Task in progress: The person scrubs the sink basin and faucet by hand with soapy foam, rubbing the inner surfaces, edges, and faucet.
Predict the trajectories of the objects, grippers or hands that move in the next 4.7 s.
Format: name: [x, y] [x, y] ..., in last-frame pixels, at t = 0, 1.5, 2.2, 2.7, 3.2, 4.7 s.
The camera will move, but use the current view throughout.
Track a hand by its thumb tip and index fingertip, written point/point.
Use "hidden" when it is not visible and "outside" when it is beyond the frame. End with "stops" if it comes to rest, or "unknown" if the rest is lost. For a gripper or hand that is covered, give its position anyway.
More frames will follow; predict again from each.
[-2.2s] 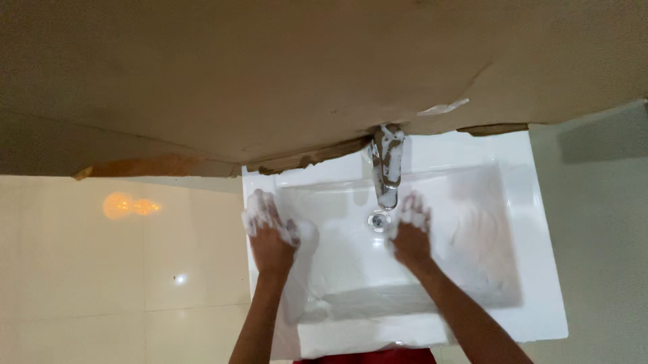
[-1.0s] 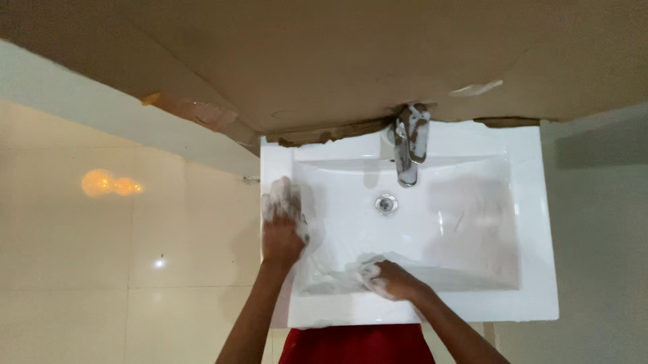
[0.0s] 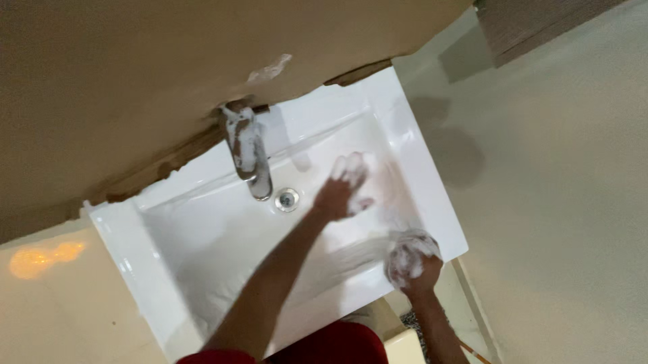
left hand: [373, 200]/[366, 168] [402, 211]/[392, 178] [336, 216]/[332, 183] [264, 222]/[244, 189] [209, 259]/[185, 235] [172, 193]/[193, 180]
right hand: [395, 251]/[401, 242] [404, 250]/[409, 241] [409, 249]/[415, 241] [405, 247]/[414, 236] [371, 155]/[369, 153] [339, 128]/[327, 135]

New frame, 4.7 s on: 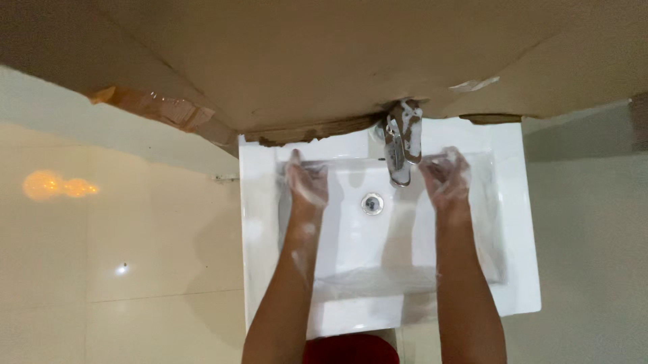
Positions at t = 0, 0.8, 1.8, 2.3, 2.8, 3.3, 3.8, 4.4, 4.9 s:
left hand: [291, 154]/[307, 149] [292, 165]/[298, 153] [352, 190]/[348, 162] [348, 190]/[339, 186] [321, 177]/[314, 169] [330, 174]/[324, 164] [331, 223]/[320, 195] [393, 276]/[376, 271] [362, 293]/[346, 289]
right hand: [455, 150]/[436, 152] [429, 166]/[407, 156] [450, 166]/[463, 141] [407, 165]/[407, 164] [429, 171]/[434, 161] [417, 172]/[427, 162] [424, 213]/[426, 183] [394, 274]/[382, 273] [400, 284]/[401, 279]

